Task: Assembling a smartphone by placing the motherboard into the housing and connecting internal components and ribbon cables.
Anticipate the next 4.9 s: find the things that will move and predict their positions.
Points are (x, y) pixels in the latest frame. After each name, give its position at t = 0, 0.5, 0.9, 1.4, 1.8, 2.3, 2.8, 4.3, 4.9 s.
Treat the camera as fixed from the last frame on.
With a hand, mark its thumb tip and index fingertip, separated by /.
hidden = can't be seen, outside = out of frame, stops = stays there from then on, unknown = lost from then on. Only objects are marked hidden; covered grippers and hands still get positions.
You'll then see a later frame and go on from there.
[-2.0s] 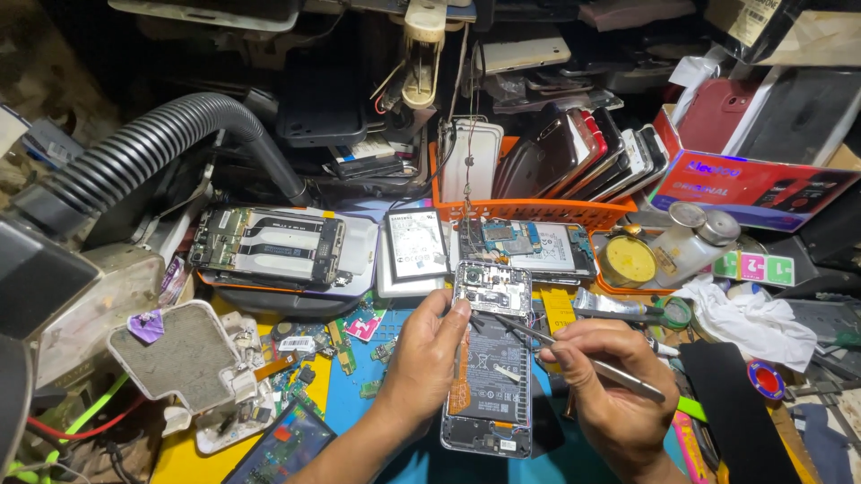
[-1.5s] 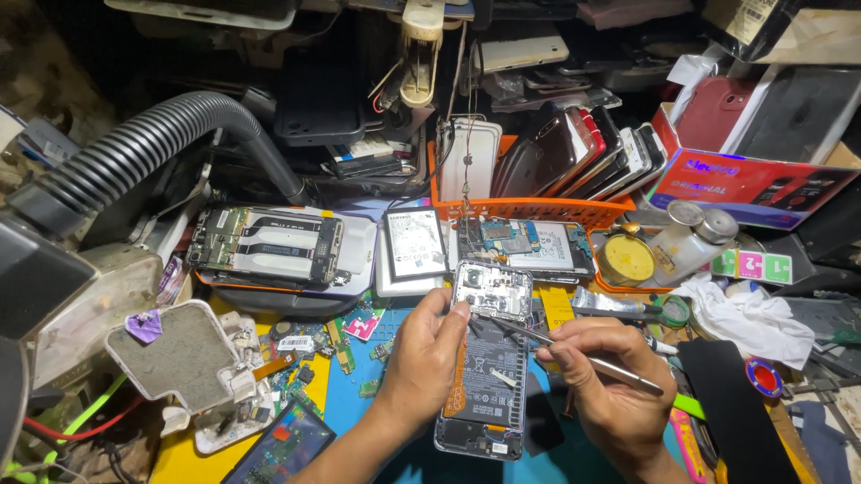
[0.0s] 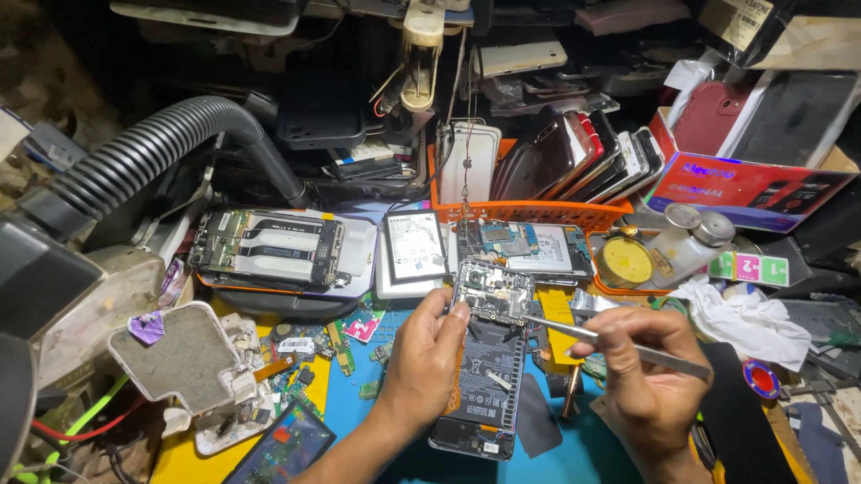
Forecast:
opened smartphone with exposed battery and motherboard: (484, 359) (488, 360) (488, 362) (480, 356) (482, 360) (506, 373) (508, 379) (500, 374) (507, 376)
metal tweezers: (619, 347) (602, 349) (594, 350) (612, 351) (608, 340) (624, 345) (615, 348) hidden (611, 349)
left hand: (464, 307)/(471, 302) (469, 313)/(474, 302) (471, 313)/(479, 310) (459, 299)/(478, 292) (464, 303)/(471, 322) (489, 334)/(494, 318) (496, 333)/(511, 338) (487, 328)/(493, 342) (490, 334)/(510, 332)
right hand: (608, 329)/(616, 335) (587, 335)/(598, 343) (577, 336)/(586, 344) (593, 331)/(604, 340) (599, 325)/(602, 328) (572, 323)/(559, 305) (562, 323)/(556, 311) (551, 332)/(563, 294) (542, 343)/(547, 304)

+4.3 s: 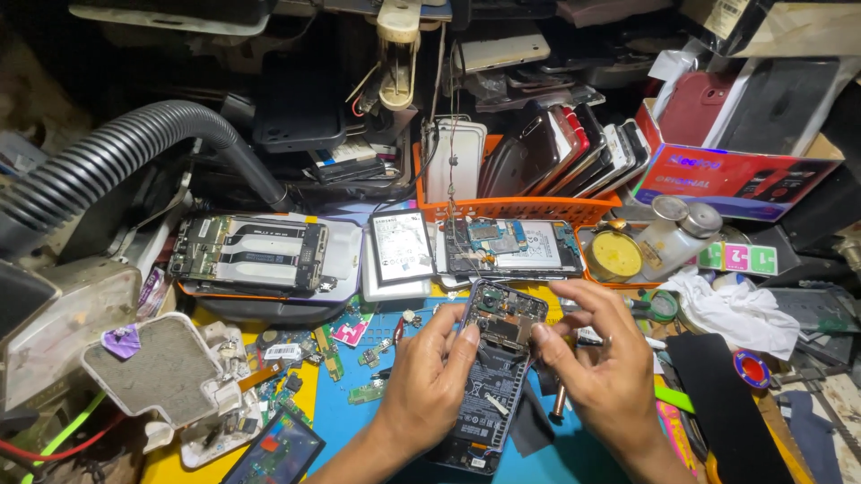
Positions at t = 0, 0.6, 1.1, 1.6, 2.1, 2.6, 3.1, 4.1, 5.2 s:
opened smartphone with exposed battery and motherboard: (490, 375) (497, 377) (504, 370) (510, 372) (506, 373) (502, 366) (506, 369) (478, 331) (473, 321)
metal tweezers: hidden (602, 346) (601, 345) (586, 349) (573, 343) (593, 343) (588, 343) (570, 351) (544, 425)
left hand: (475, 328)/(482, 342) (478, 335)/(499, 332) (494, 367)/(507, 327) (501, 370)/(507, 329) (502, 371)/(507, 319) (493, 355)/(508, 317) (499, 361)/(507, 313) (467, 321)/(469, 280) (446, 317)/(456, 271)
right hand: (541, 330)/(551, 291) (532, 342)/(537, 302) (537, 339)/(543, 296) (526, 347)/(537, 299) (517, 345)/(531, 301) (535, 345)/(534, 288) (530, 344)/(540, 296) (507, 373)/(513, 301) (518, 463)/(539, 455)

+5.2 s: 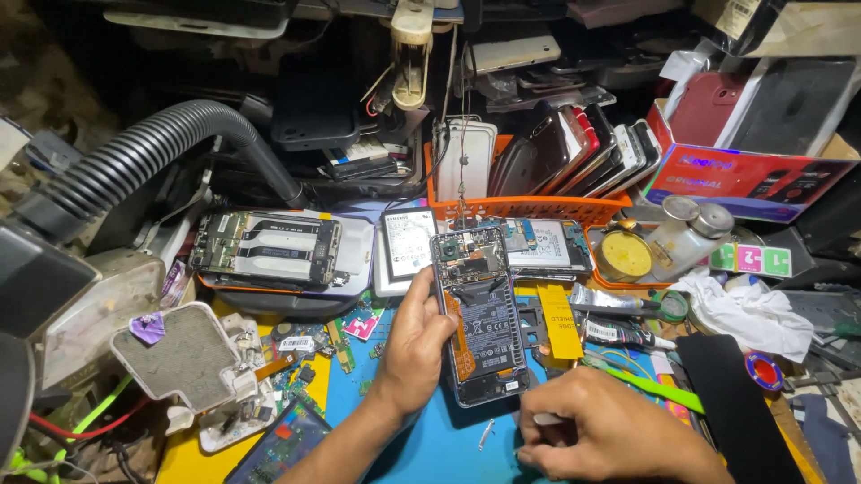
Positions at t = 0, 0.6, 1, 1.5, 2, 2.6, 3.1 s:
opened smartphone with exposed battery and motherboard: (480, 316) (485, 324) (512, 360) (514, 370) (520, 379) (514, 375) (506, 364)
metal tweezers: (549, 419) (549, 434) hidden hidden hidden hidden (601, 340)
left hand: (453, 312)/(464, 268) (471, 310)/(467, 277) (499, 338)/(497, 306) (504, 344)/(509, 333) (509, 353)/(512, 348) (506, 349)/(513, 341) (500, 338)/(505, 316)
right hand: (523, 457)/(544, 449) (534, 464)/(513, 450) (516, 355)/(526, 332) (528, 349)/(555, 300) (521, 346)/(551, 281) (523, 338)/(545, 272) (544, 337)/(550, 290)

